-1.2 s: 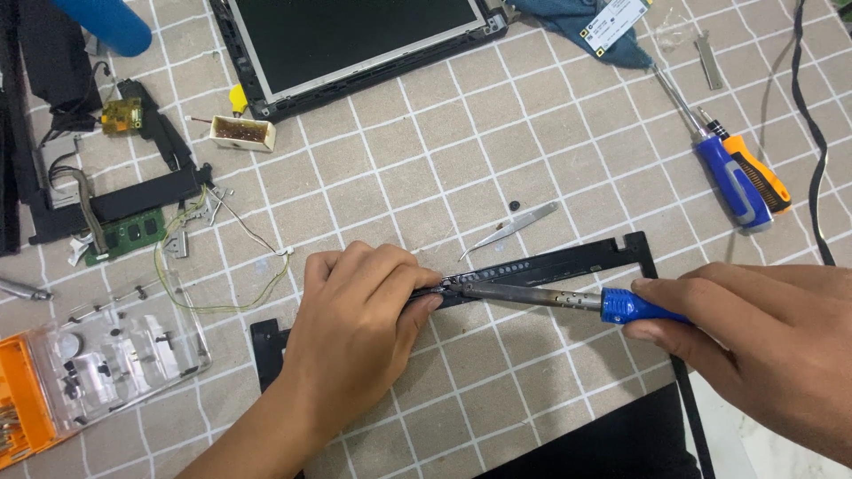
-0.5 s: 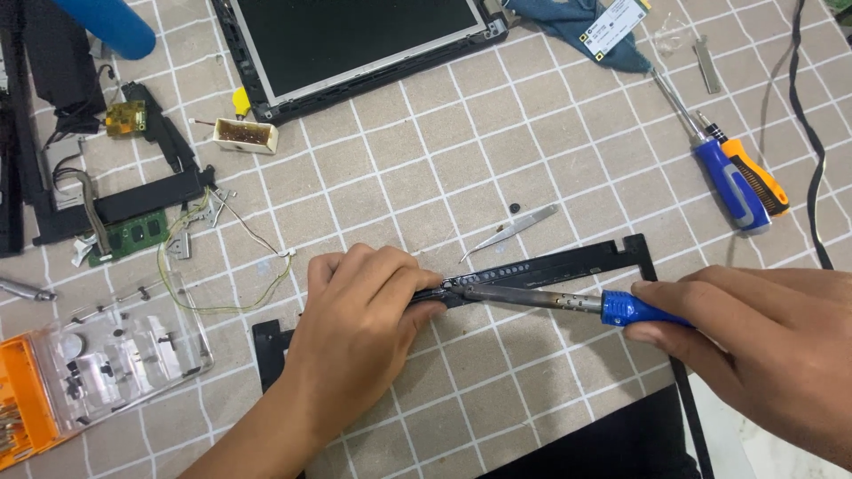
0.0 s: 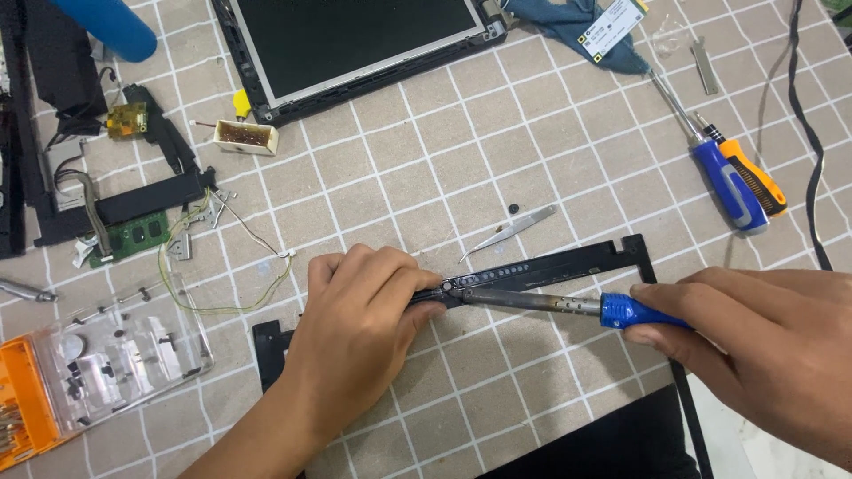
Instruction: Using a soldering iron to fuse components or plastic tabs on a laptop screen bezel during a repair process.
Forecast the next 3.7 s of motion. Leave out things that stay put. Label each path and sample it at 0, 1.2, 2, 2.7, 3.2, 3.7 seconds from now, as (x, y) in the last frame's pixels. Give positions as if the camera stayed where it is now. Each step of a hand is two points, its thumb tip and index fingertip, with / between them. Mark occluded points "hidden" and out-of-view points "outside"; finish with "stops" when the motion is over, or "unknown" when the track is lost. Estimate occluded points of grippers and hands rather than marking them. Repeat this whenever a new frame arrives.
blue-handled soldering iron: (587, 307) (585, 305) (587, 306) (602, 302) (603, 299) (646, 298)
right hand: (639, 345)/(639, 288) (635, 340)/(644, 291) (636, 340)/(644, 290) (652, 336)/(654, 285) (651, 335)/(654, 282) (695, 339)/(702, 278)

